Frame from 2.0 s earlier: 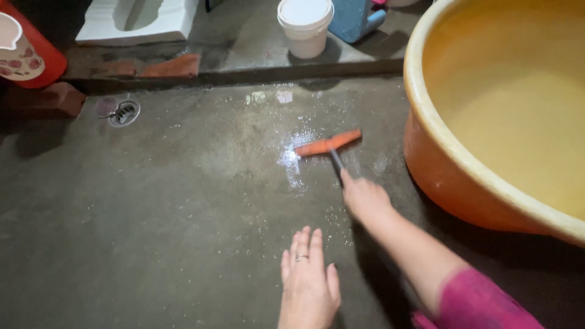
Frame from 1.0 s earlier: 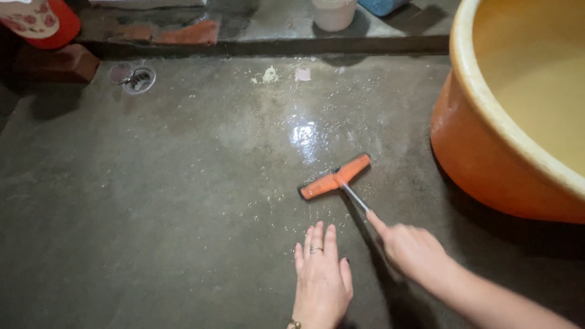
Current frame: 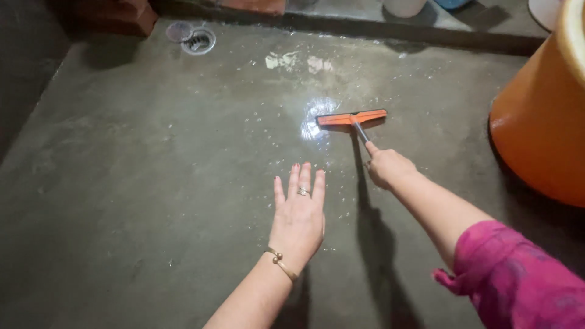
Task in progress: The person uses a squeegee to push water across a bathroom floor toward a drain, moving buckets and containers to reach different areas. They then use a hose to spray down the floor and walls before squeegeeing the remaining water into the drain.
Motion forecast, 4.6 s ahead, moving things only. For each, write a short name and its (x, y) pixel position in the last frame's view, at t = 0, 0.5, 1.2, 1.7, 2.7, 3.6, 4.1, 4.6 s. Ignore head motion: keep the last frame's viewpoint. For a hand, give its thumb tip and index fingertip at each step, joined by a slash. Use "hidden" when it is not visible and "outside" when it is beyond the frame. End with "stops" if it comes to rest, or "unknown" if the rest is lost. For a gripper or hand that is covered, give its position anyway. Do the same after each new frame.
orange squeegee with metal handle: (356, 126) (334, 142) (287, 149) (262, 196) (186, 133) (228, 152) (231, 121) (303, 148)
left hand: (314, 209)/(317, 171) (285, 222)/(280, 186) (262, 215)/(256, 179) (230, 220)/(220, 186) (204, 219)/(188, 189) (214, 217)/(202, 185) (226, 218)/(216, 187) (235, 222)/(229, 191)
right hand: (370, 167)/(370, 146) (358, 191)/(355, 164) (315, 191)/(311, 167) (301, 243)/(292, 214) (221, 165)/(215, 151) (269, 187)/(258, 163) (260, 150)/(256, 131) (336, 188)/(330, 163)

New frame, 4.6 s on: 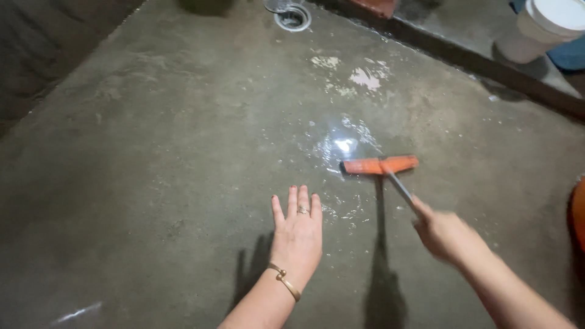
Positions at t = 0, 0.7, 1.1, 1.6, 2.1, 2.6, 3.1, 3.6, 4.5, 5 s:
orange squeegee with metal handle: (388, 173) (408, 190) (409, 189) (436, 156) (477, 205) (471, 226) (502, 167) (528, 188) (524, 197) (506, 205)
left hand: (310, 229)/(312, 195) (323, 244)/(329, 210) (340, 247)/(348, 214) (343, 251)/(353, 217) (350, 258)/(360, 224) (359, 259)/(371, 226) (380, 278)/(392, 232) (476, 296)/(483, 254) (492, 311)/(492, 268) (476, 306)/(474, 268)
right hand: (416, 227)/(413, 198) (431, 246)/(429, 218) (429, 241)/(429, 214) (441, 195)/(444, 179) (492, 265)/(496, 238) (500, 285)/(494, 254) (500, 221)/(500, 200) (527, 240)/(525, 220) (524, 248)/(528, 226) (515, 266)/(515, 241)

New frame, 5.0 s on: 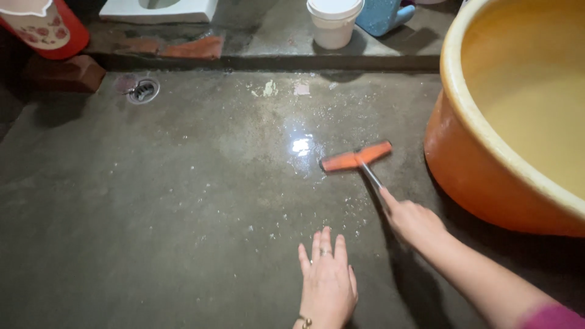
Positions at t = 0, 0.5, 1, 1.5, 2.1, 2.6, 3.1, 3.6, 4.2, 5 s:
orange squeegee with metal handle: (363, 164) (359, 219) (346, 208) (305, 182) (281, 226) (268, 235) (244, 234) (240, 201) (197, 206) (101, 265)
left hand: (348, 269)/(336, 236) (349, 264)/(337, 231) (338, 265)/(327, 233) (326, 312)/(321, 255) (279, 290)/(280, 268) (261, 315)/(259, 283) (238, 312)/(235, 276) (226, 261)/(226, 234) (183, 264)/(184, 239) outside/(94, 300)
right hand: (390, 213)/(386, 190) (401, 287)/(391, 252) (390, 266)/(375, 233) (322, 241)/(320, 208) (283, 283)/(277, 248) (259, 283)/(260, 265) (246, 266)/(245, 251) (249, 237)/(243, 223) (212, 240)/(205, 228) (131, 311)/(128, 307)

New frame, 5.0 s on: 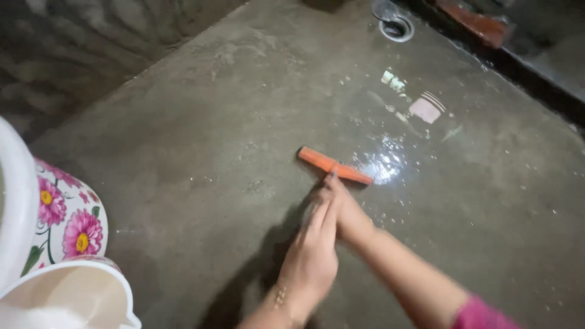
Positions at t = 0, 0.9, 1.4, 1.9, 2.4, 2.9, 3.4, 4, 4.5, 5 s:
orange squeegee with metal handle: (334, 171) (264, 156) (171, 143) (141, 149) (122, 141) (121, 142) (115, 137) (126, 137) (132, 111) (129, 112)
left hand: (324, 237)/(331, 202) (273, 248)/(256, 207) (113, 175)/(101, 153) (46, 154)/(47, 129) (15, 168)/outside (9, 177)/outside (14, 178)/outside (18, 183)/outside stops
right hand: (313, 220)/(312, 215) (281, 217)/(288, 194) (210, 183)/(208, 162) (178, 182)/(176, 162) (171, 175)/(161, 153) (173, 172)/(159, 149) (167, 164)/(152, 142) (176, 162)/(164, 140) (178, 141)/(168, 126) (176, 141)/(167, 122)

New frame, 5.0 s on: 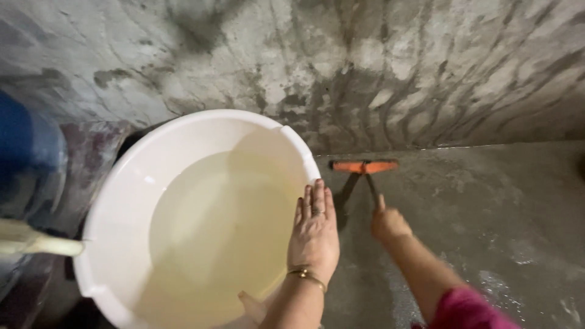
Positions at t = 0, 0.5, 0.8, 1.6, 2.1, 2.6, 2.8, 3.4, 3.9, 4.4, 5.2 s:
orange squeegee with metal handle: (367, 175) (400, 208) (403, 183) (413, 222) (412, 191) (426, 196) (449, 242) (538, 292) outside outside outside
left hand: (323, 219)/(322, 187) (326, 224)/(327, 192) (327, 226)/(335, 194) (333, 226)/(340, 193) (333, 225)/(341, 192) (334, 224)/(342, 191) (334, 214)/(341, 179) outside outside outside outside
right hand: (380, 221)/(384, 201) (422, 265)/(425, 244) (427, 236)/(421, 220) (428, 273)/(435, 251) (428, 230)/(432, 213) (439, 238)/(447, 220) (463, 309)/(473, 279) outside outside outside outside

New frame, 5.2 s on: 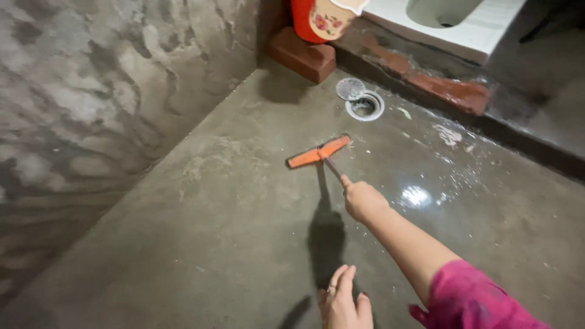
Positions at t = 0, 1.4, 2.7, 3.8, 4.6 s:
orange squeegee with metal handle: (324, 158) (369, 206) (439, 211) (427, 200) (380, 184)
left hand: (362, 298)/(350, 270) (370, 277)/(356, 251) (406, 291)/(393, 266) (416, 293)/(405, 269) (397, 286)/(387, 262)
right hand: (351, 192)/(349, 184) (420, 253)/(402, 221) (487, 264)/(472, 233) (465, 247)/(453, 219) (415, 226)/(405, 200)

